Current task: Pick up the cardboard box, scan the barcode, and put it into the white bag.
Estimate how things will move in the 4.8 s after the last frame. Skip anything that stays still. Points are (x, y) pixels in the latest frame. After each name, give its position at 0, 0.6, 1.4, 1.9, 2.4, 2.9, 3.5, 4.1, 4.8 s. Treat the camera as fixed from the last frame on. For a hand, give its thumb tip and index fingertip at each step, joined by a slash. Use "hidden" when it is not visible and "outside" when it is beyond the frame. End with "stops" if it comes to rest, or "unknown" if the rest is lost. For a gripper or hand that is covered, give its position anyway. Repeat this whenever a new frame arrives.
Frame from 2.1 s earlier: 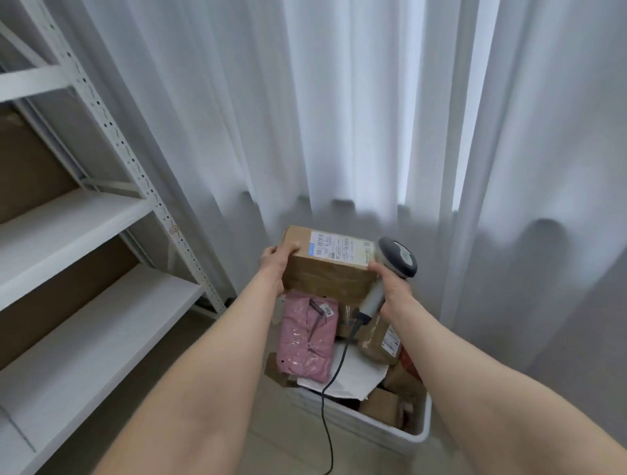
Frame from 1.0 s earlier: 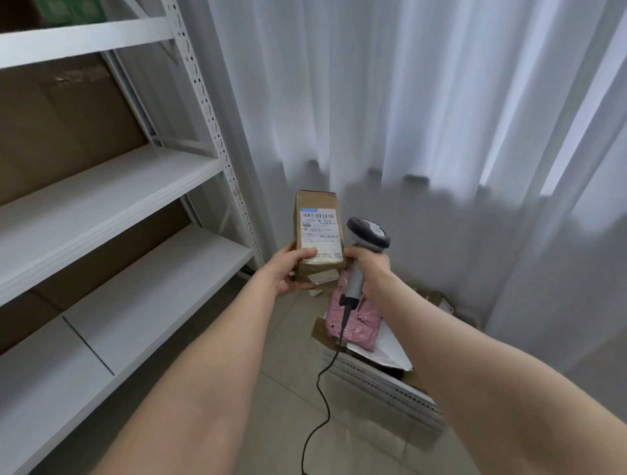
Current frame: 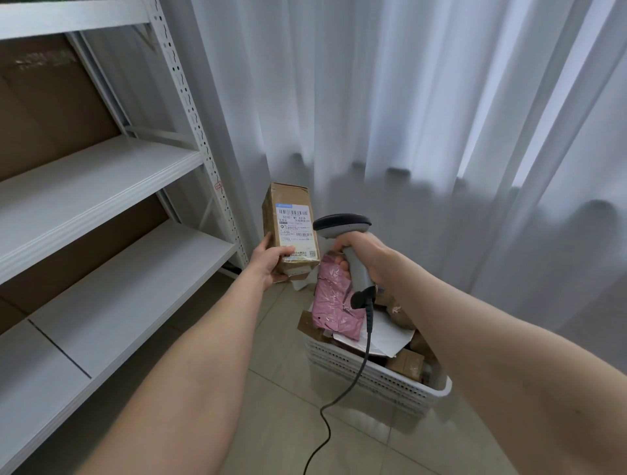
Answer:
long cardboard box with blue-marked label: (291, 229) (275, 232) (148, 364) outside outside outside outside outside hidden
gray corded barcode scanner: (350, 248) (332, 242) (205, 334) outside outside outside outside outside (209, 423)
left hand: (294, 251)/(279, 232) (278, 250)/(269, 234) (150, 342)/(163, 355) outside outside outside outside outside (169, 389)/(183, 374)
right hand: (335, 251)/(334, 250) (315, 243)/(317, 243) (179, 351)/(190, 343) outside outside outside outside outside (191, 417)/(192, 422)

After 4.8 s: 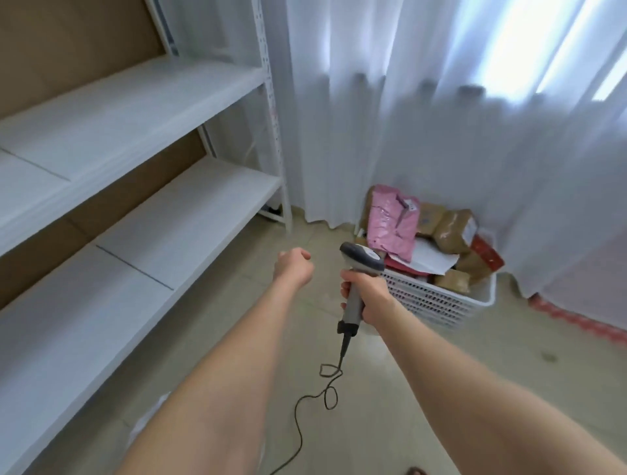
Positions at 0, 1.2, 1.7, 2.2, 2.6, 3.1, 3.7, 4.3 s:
cardboard box with red-printed tape: (455, 231) (455, 231) (459, 231) (450, 239) (452, 203) (449, 145) (451, 132) (466, 116)
gray corded barcode scanner: (359, 280) (530, 194) (491, 218) (479, 228) (492, 191) (501, 139) (508, 108) (502, 126)
left hand: (304, 264)/(309, 256) (487, 184)/(481, 183) (468, 216)/(446, 213) (465, 228)/(439, 226) (466, 180)/(458, 186) (463, 96)/(453, 116) (470, 79)/(454, 102) (490, 59)/(473, 76)
right hand: (339, 277)/(344, 278) (517, 185)/(515, 192) (481, 216)/(482, 219) (470, 226)/(472, 230) (482, 186)/(484, 195) (490, 135)/(488, 143) (496, 106)/(492, 113) (488, 123)/(487, 127)

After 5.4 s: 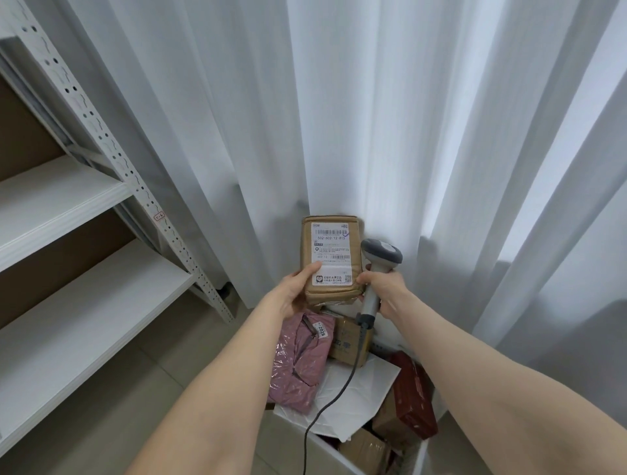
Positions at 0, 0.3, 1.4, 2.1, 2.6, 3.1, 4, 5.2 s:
cardboard box with red-printed tape: (331, 258) (328, 259) (317, 268) (304, 268) (248, 300) (92, 453) outside outside
gray corded barcode scanner: (376, 274) (374, 271) (362, 255) (346, 254) (298, 291) (164, 423) outside outside
left hand: (323, 263)/(319, 275) (317, 269)/(311, 272) (311, 277)/(295, 274) (298, 276)/(285, 275) (243, 309)/(231, 313) outside/(84, 470) outside outside
right hand: (356, 283)/(365, 274) (352, 275)/(362, 268) (344, 255)/(348, 257) (327, 252)/(332, 254) (276, 305)/(288, 295) (142, 448)/(155, 435) outside outside

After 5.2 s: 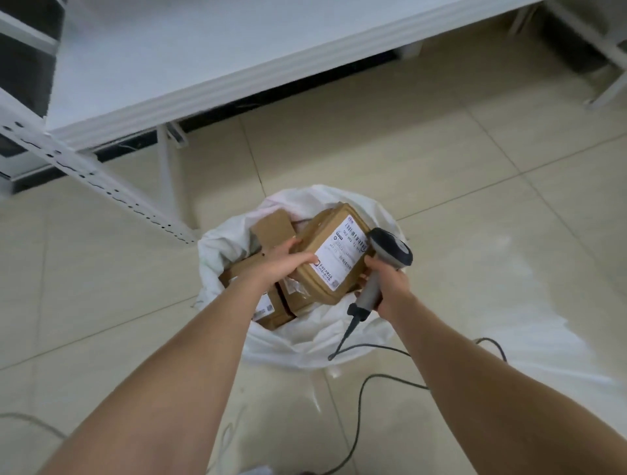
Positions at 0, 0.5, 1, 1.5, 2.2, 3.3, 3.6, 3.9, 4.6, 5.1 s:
cardboard box with red-printed tape: (331, 253) (331, 266) (361, 292) (365, 325) (398, 354) (385, 347) stops
gray corded barcode scanner: (378, 268) (390, 314) (408, 299) (429, 282) (446, 281) (398, 254) (390, 237) (393, 240) (416, 204) (410, 251)
white woven bag: (299, 284) (303, 287) (307, 295) (338, 332) (332, 329) (332, 321) (327, 308) (334, 309) (326, 265) (308, 258)
left hand: (317, 257)/(305, 238) (354, 243)/(322, 199) (369, 284)/(360, 219) (375, 295)/(368, 256) (393, 326)/(383, 297) (300, 267)/(288, 249) (267, 248)/(247, 229) (263, 247)/(262, 249) (209, 187)/(207, 179) (303, 262)/(248, 273)
right hand: (360, 263)/(363, 262) (376, 305)/(380, 310) (391, 295)/(390, 290) (411, 277)/(409, 272) (424, 279)/(432, 277) (380, 254)/(392, 254) (375, 235)/(383, 234) (379, 246)/(389, 238) (401, 203)/(401, 206) (396, 252)/(409, 255)

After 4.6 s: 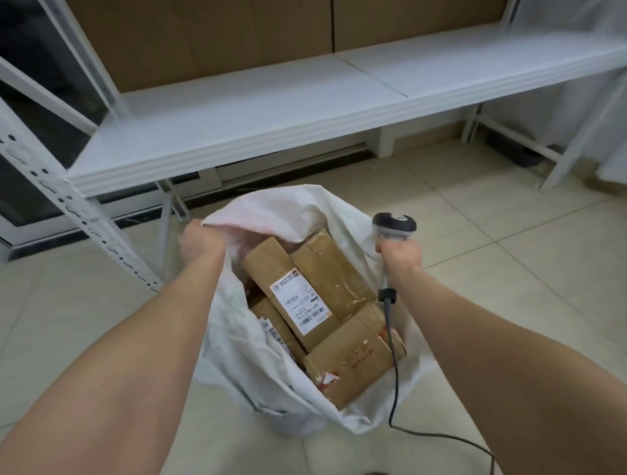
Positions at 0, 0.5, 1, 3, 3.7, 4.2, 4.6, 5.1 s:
cardboard box with red-printed tape: (355, 356) (355, 356) (355, 356) (355, 356) (318, 293) (320, 296) (336, 336) (337, 349)
gray corded barcode scanner: (392, 247) (393, 298) (363, 301) (388, 267) (355, 265) (358, 269) (355, 270) (372, 294)
white woven bag: (309, 313) (292, 313) (290, 311) (307, 311) (311, 314) stops
left hand: (201, 229)/(200, 225) (286, 312)/(228, 324) (279, 304)/(260, 313) (209, 302)/(183, 298) (297, 295)/(288, 305) (325, 322)/(311, 257) (310, 320)/(319, 294) (339, 322)/(312, 329)
right hand: (378, 246)/(378, 250) (379, 299)/(393, 303) (350, 305)/(355, 301) (380, 266)/(388, 267) (351, 272)/(353, 273) (352, 276)/(355, 274) (351, 280)/(356, 271) (360, 300)/(369, 294)

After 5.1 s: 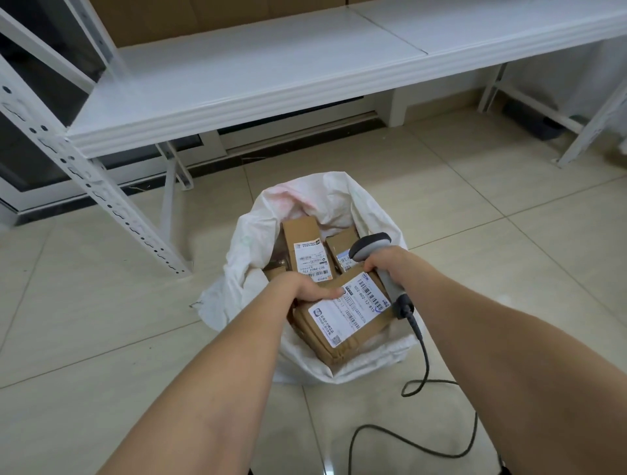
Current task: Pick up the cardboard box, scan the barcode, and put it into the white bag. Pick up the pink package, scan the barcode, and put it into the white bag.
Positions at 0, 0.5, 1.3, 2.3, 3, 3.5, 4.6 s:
cardboard box with red-printed tape: (345, 315) (346, 287) (379, 246) (364, 240) (364, 240) (364, 240) hidden
gray corded barcode scanner: (380, 264) (388, 240) (385, 229) (385, 277) (372, 265) (582, 128) hidden
left hand: (347, 290)/(319, 297) (333, 273)/(316, 281) (363, 251)/(357, 235) (300, 278)/(297, 268) (308, 270)/(302, 266) (432, 125)/(423, 133) unknown
right hand: (368, 270)/(377, 265) (370, 240)/(388, 241) (369, 225)/(378, 229) (367, 270)/(379, 272) (355, 266)/(357, 270) (529, 142)/(551, 134) unknown

